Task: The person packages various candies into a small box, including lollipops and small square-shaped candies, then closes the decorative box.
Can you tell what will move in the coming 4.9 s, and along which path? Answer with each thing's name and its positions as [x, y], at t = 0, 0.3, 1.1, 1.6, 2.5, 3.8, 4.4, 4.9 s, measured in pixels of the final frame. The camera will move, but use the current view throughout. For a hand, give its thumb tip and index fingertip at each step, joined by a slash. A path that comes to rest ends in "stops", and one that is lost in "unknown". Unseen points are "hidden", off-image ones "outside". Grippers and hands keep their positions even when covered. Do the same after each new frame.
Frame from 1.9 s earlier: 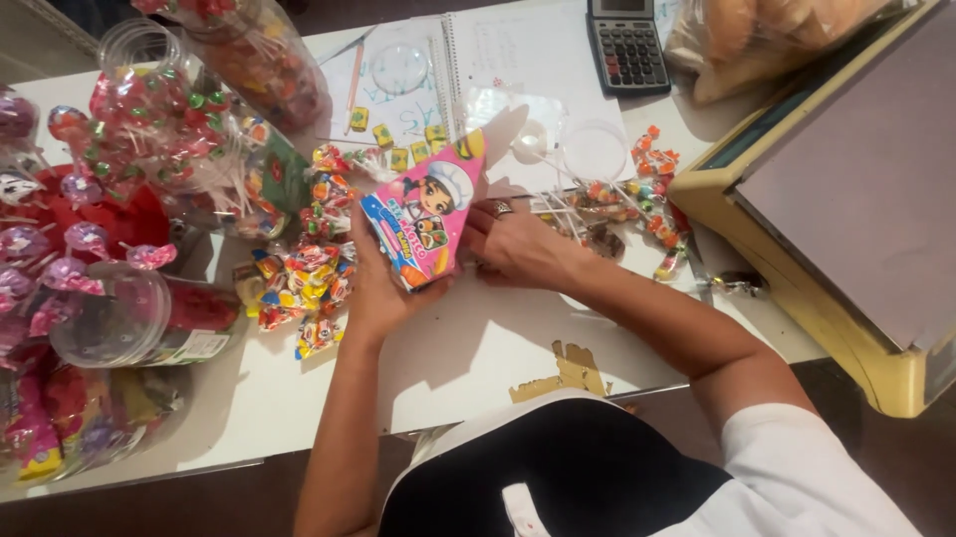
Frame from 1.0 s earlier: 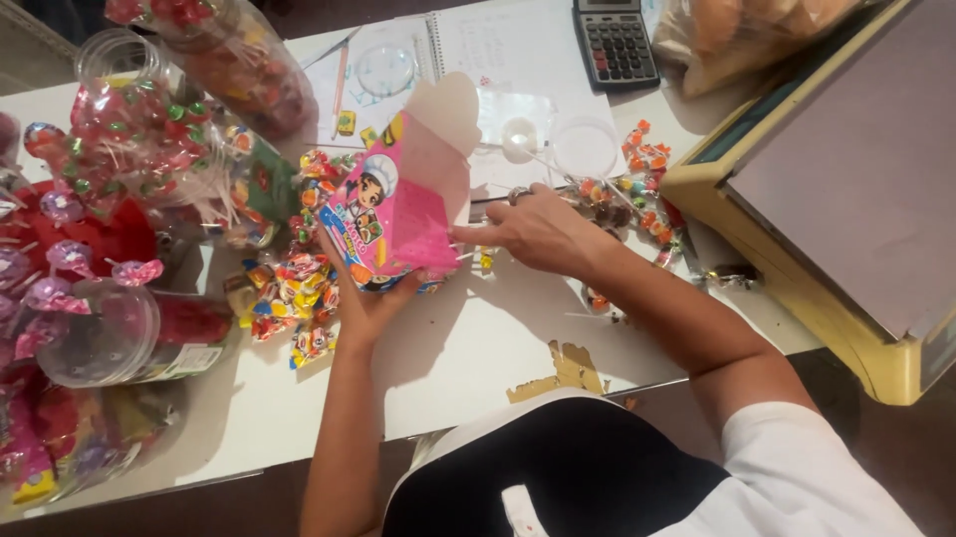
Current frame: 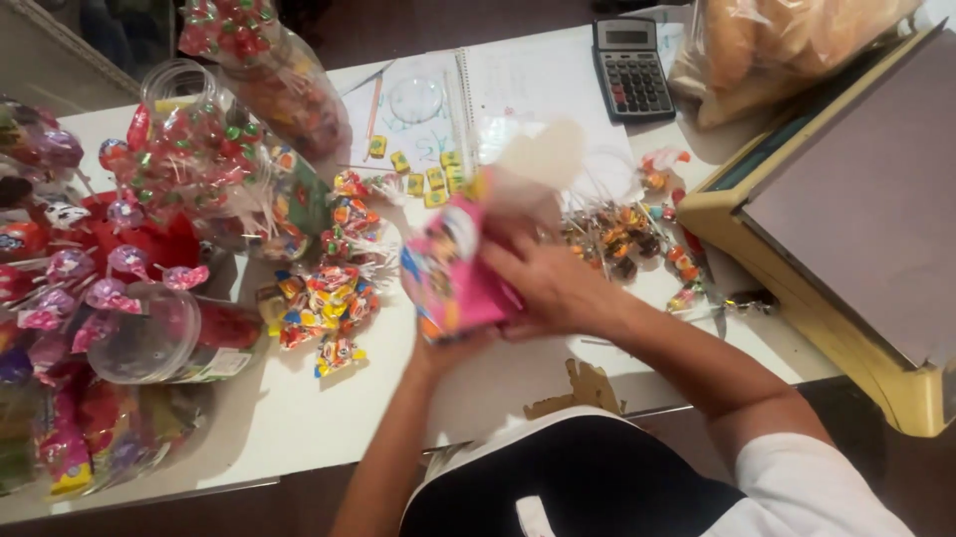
pink decorative candy box: [475, 261] [540, 306] [581, 213] [519, 204] [581, 135] [457, 202] [442, 181] [431, 178]
yellow square candies: [433, 179] [433, 179] [433, 179] [433, 179] [425, 159] hidden [506, 202] [506, 202]
spiral notebook: [538, 104] [538, 104] [538, 104] [538, 104] [538, 104] [558, 128] stops
left hand: [486, 331]/[456, 278] [552, 405]/[466, 280] [526, 306]/[516, 254] [596, 332]/[570, 266] [512, 189]/[458, 152] [455, 315]/[451, 296] [238, 198]/[227, 181] [214, 176]/[193, 166]
right hand: [495, 334]/[465, 242] [538, 381]/[528, 320] [531, 270]/[542, 238] [492, 264]/[495, 235] [525, 239]/[538, 197] [482, 281]/[424, 249] [454, 256]/[417, 235] [448, 252]/[448, 242]

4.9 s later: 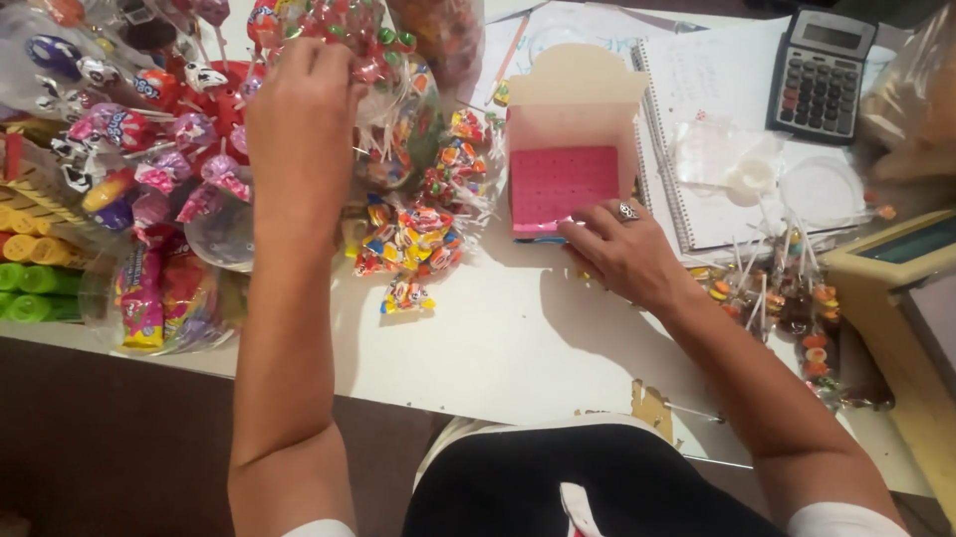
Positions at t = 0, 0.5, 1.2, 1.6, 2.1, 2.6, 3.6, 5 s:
bagged bunch of red and green lollipops: [358, 72] [405, 80] [551, 207] [544, 188] [568, 129] [564, 123] [568, 119] [562, 147]
left hand: [362, 86]/[347, 71] [368, 74]/[363, 61] [545, 229]/[532, 193] [531, 200]/[525, 172] [549, 133]/[565, 108] [547, 129]/[554, 119] [549, 121]/[553, 117] [545, 170]/[542, 138]
right hand: [563, 239]/[565, 228] [566, 243]/[564, 225] [585, 232]/[587, 204] [574, 241]/[574, 205] [560, 244]/[554, 224] [551, 258]/[544, 206] [556, 246]/[546, 209] [570, 236]/[593, 165]

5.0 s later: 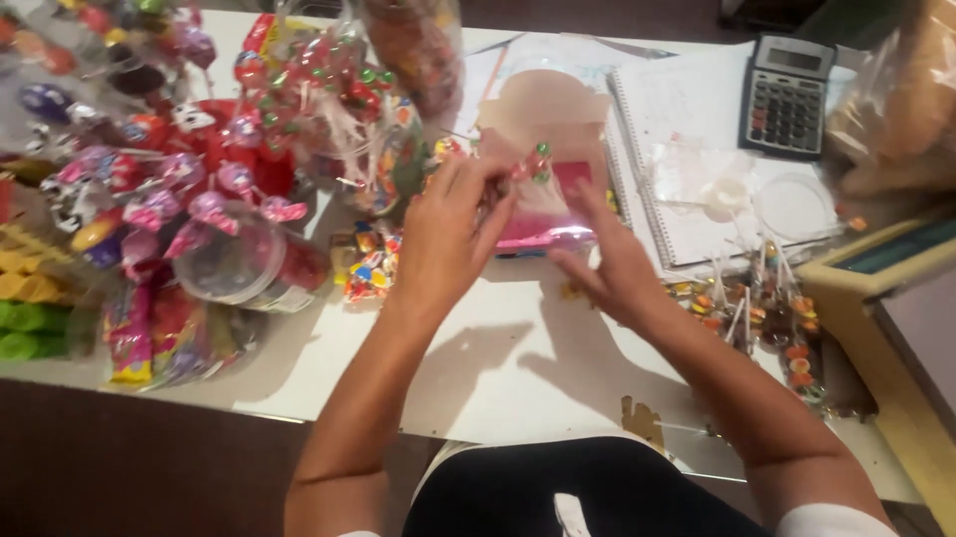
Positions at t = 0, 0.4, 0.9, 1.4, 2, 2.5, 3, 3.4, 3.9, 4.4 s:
bagged bunch of red and green lollipops: [535, 176] [459, 307] stops
small bunch of red and green lollipops: hidden hidden hidden [307, 54] [563, 155] [589, 147] [584, 158] [578, 159] [569, 159] [569, 159]
left hand: [519, 198]/[514, 169] [458, 291]/[446, 278] [343, 86]/[299, 65] [314, 59]/[280, 13] [552, 154]/[564, 129] [576, 141]/[581, 130] [582, 155]/[582, 143] [576, 153]/[580, 148] [538, 135]/[561, 114] [261, 80]/[265, 56]
right hand: [550, 258]/[568, 190] [539, 321]/[526, 241] [553, 333]/[547, 251] [586, 322]/[589, 237] [678, 336]/[703, 272] [676, 328]/[699, 277] stops

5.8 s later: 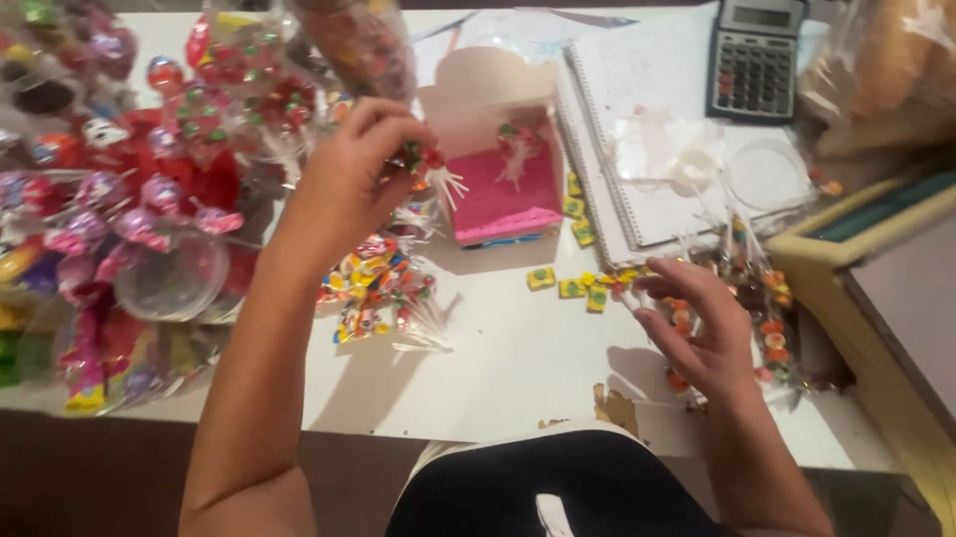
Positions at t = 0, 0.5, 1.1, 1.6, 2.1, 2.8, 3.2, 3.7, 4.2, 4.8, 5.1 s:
small bunch of red and green lollipops: [429, 167] [504, 197] [454, 212] [455, 213] [457, 215] [452, 216] [450, 215] [460, 197] [456, 201] [449, 214] [435, 194]
left hand: [408, 175]/[430, 145] [488, 199]/[512, 180] [442, 204]/[460, 191] [441, 206]/[457, 193] [443, 211]/[458, 196] [441, 210]/[461, 199] [434, 220]/[440, 200] [462, 206]/[450, 185] [461, 194]/[440, 175] [458, 225]/[444, 199] [437, 205]/[431, 172]

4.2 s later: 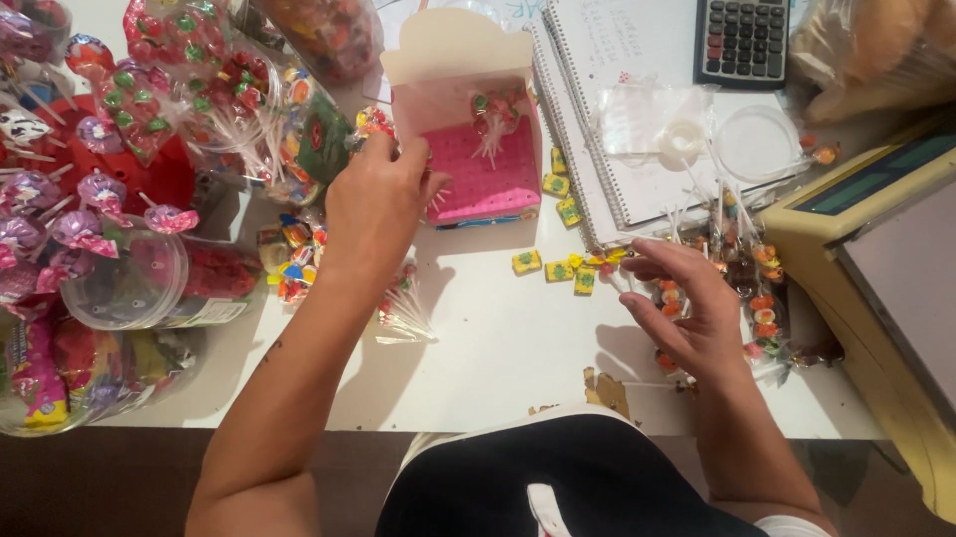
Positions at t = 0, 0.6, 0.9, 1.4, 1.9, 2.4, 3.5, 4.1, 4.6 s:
pink decorative candy box: [471, 131] [471, 131] [471, 131] [471, 131] [471, 131] [471, 131] [471, 131] [434, 157] [396, 150]
small bunch of red and green lollipops: [435, 185] [428, 200] [410, 180] [435, 144] [435, 143] [439, 140] [434, 135] [443, 145] [435, 161]
left hand: [440, 177]/[415, 158] [437, 212]/[421, 184] [413, 191]/[404, 156] [429, 149]/[428, 125] [430, 150]/[426, 121] [434, 145]/[428, 126] [428, 134]/[426, 112] [437, 159]/[438, 124] [439, 192]/[410, 132]
right hand: [622, 296]/[638, 240] [623, 295]/[638, 240] [619, 296]/[635, 240] [619, 296]/[637, 240] [617, 295]/[634, 240] [622, 295]/[637, 240] [608, 296]/[619, 241] [483, 217]/[455, 183] [441, 174]/[435, 161]

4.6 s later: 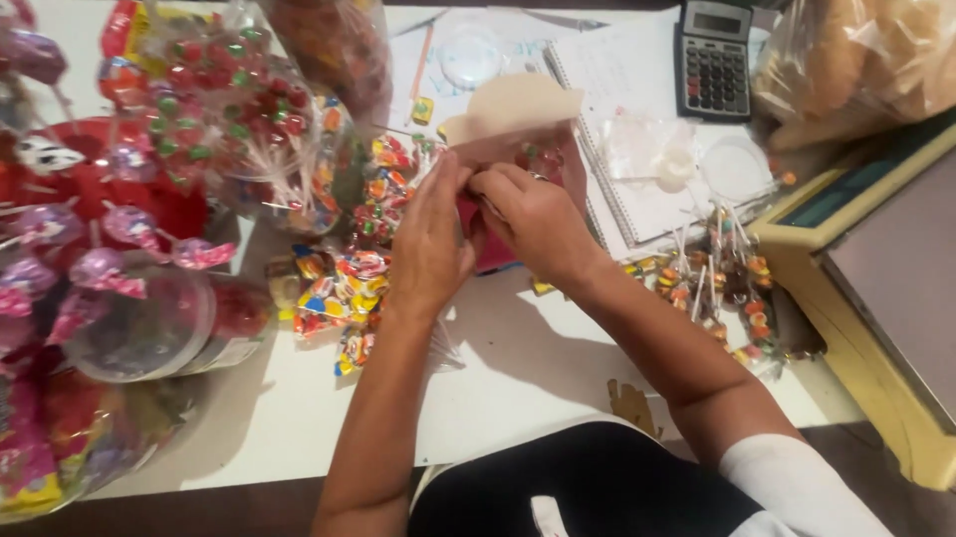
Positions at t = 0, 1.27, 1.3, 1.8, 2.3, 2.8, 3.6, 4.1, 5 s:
small bunch of red and green lollipops: [471, 186] [571, 169] [570, 170] [570, 169] [568, 168] [564, 167] [569, 163] [565, 160] [561, 162]
left hand: [468, 216]/[454, 159] [512, 265]/[471, 152] stops
right hand: [475, 199]/[470, 187] [583, 185]/[570, 151] [581, 187]/[568, 154] [580, 181]/[570, 155] [580, 180]/[567, 156] [575, 181]/[563, 154] [572, 173]/[575, 150] [572, 172]/[571, 146] [563, 178]/[567, 159]

